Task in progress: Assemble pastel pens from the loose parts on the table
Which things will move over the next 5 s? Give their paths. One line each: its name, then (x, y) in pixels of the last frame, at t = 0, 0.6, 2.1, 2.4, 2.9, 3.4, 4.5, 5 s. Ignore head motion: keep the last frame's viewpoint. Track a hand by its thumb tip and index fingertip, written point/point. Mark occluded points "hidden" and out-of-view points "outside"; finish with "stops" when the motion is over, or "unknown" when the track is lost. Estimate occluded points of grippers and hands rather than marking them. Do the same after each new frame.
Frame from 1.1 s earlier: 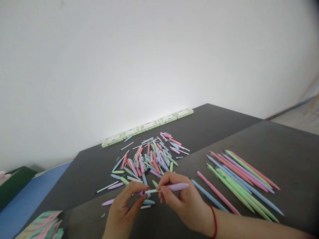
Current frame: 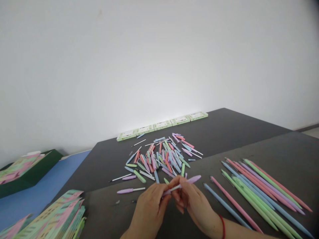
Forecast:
purple pen tapered front half: (192, 181) (184, 186) (177, 194) (175, 194) (174, 196) (176, 201) (171, 204) (173, 204)
purple pen rear barrel: (166, 193) (170, 198) (167, 196) (165, 196) (167, 199) hidden (162, 204) hidden
left hand: (168, 194)/(172, 195) (173, 198)/(175, 200) (167, 199)/(167, 205) (167, 198)/(166, 202) (168, 202)/(168, 199) (169, 206)/(168, 204) (162, 208)/(164, 205) (167, 207)/(167, 206)
right hand: (178, 179)/(170, 188) (173, 188)/(163, 180) (180, 199)/(177, 190) (179, 196)/(182, 194) (176, 197)/(182, 199) (177, 202)/(182, 209) (175, 206)/(177, 207) (175, 207)/(177, 208)

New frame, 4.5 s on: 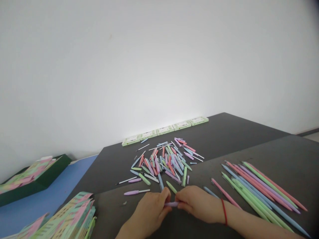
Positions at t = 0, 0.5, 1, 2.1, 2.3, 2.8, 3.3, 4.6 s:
purple pen tapered front half: (175, 204) (177, 204) (176, 200) (180, 189) (179, 193) (182, 192) stops
purple pen rear barrel: (166, 204) hidden hidden (145, 180) (158, 192) (138, 181) (164, 195) (160, 188)
white pen refill: hidden hidden hidden (171, 188) (168, 193) (156, 180) (187, 187) hidden
left hand: (166, 208)/(168, 205) (171, 208)/(171, 207) (169, 205)/(171, 202) (152, 184)/(154, 185) (166, 194)/(164, 197) (147, 179)/(145, 190) (171, 194)/(169, 199) (170, 186)/(171, 189)
right hand: (179, 206)/(181, 208) (178, 207)/(180, 209) (180, 203)/(175, 202) (181, 191)/(176, 192) (180, 196)/(173, 193) (181, 193)/(176, 189) (180, 175)/(181, 183) (195, 160)/(195, 158)

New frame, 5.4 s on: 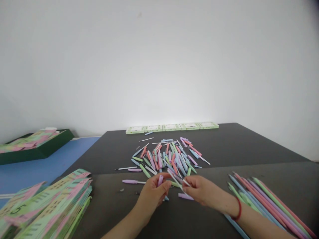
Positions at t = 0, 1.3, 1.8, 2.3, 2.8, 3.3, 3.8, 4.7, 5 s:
purple pen rear barrel: (160, 181) (172, 202) (173, 203) (172, 203) (172, 202) (172, 201) (169, 194) (177, 205) (146, 172)
white pen refill: (181, 179) (179, 217) (181, 218) (178, 220) (176, 219) (176, 217) (178, 208) (197, 191) (190, 189)
left hand: (172, 181)/(172, 180) (183, 213)/(176, 215) (187, 212)/(182, 219) (187, 205)/(185, 219) (187, 205)/(184, 219) (186, 204)/(184, 216) (183, 200)/(181, 205) (181, 204)/(188, 212) (152, 175)/(154, 179)

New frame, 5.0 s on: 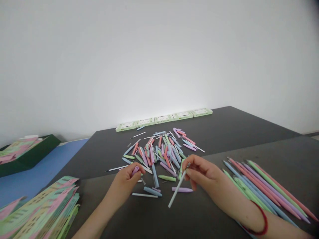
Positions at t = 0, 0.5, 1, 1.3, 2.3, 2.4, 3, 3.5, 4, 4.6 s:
purple pen rear barrel: (136, 171) (146, 179) (159, 187) (159, 189) (166, 192) (151, 185) (114, 169) (130, 173) (146, 181) hidden
white pen refill: (177, 188) (187, 212) (187, 213) (187, 216) (189, 199) (191, 195) hidden hidden hidden hidden
left hand: (142, 173)/(145, 177) (141, 182)/(144, 183) (170, 193)/(168, 194) (174, 194)/(169, 195) (171, 195)/(173, 205) (156, 185)/(160, 195) (116, 160)/(118, 174) (129, 166)/(134, 175) (147, 174)/(153, 186) (162, 185)/(164, 200)
right hand: (185, 173)/(184, 175) (177, 189)/(175, 191) (173, 188)/(174, 195) (171, 191)/(171, 195) (177, 178)/(174, 182) (180, 172)/(178, 177) (177, 176)/(179, 183) (162, 190)/(161, 188) (170, 173)/(169, 171) (167, 185)/(164, 186)

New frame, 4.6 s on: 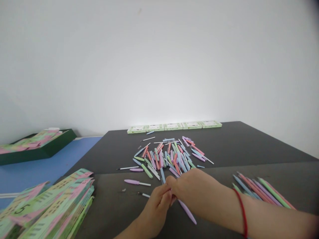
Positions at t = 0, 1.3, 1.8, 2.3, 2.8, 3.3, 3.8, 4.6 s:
purple pen tapered front half: (187, 211) (187, 211) (187, 211) (187, 211) (187, 211) (187, 211) (187, 211) (205, 179)
purple pen rear barrel: hidden hidden (168, 188) (165, 199) (166, 199) (165, 194) (165, 179) hidden
white pen refill: hidden (179, 180) (175, 184) (181, 196) (184, 200) (179, 193) (171, 175) (169, 182)
left hand: (175, 188)/(176, 202) (172, 190)/(178, 185) (174, 193)/(178, 192) (167, 201)/(173, 201) (168, 203)/(172, 199) (166, 197)/(172, 190) (166, 180)/(166, 191) (159, 184)/(161, 189)
right hand: (179, 189)/(176, 190) (178, 174)/(175, 186) (177, 176)/(178, 192) (179, 196)/(169, 204) (185, 205)/(175, 209) (178, 195)/(170, 200) (180, 197)/(181, 187) (205, 183)/(203, 185)

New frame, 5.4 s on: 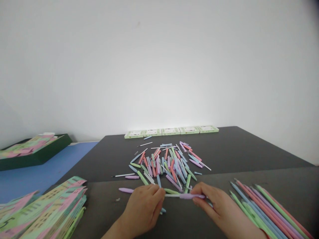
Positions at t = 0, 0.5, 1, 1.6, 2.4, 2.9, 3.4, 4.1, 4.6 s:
purple pen tapered front half: (192, 197) (184, 207) (184, 210) (185, 215) (186, 214) (187, 216) (185, 215) stops
purple pen rear barrel: hidden hidden (171, 210) (176, 214) (173, 213) (176, 215) stops
left hand: (162, 201)/(163, 206) (169, 213)/(174, 209) (171, 215)/(173, 214) (173, 217)/(172, 220) (172, 216)/(172, 214) (173, 219)/(172, 220) (174, 219)/(173, 221) (172, 217)/(171, 217) (174, 219)/(174, 218)
right hand: (194, 201)/(191, 203) (187, 210)/(185, 214) (186, 212)/(184, 216) (185, 222)/(184, 221) (186, 214)/(193, 227) (187, 215)/(190, 226) (186, 213)/(198, 232) (187, 213)/(198, 233) (187, 214)/(193, 225)

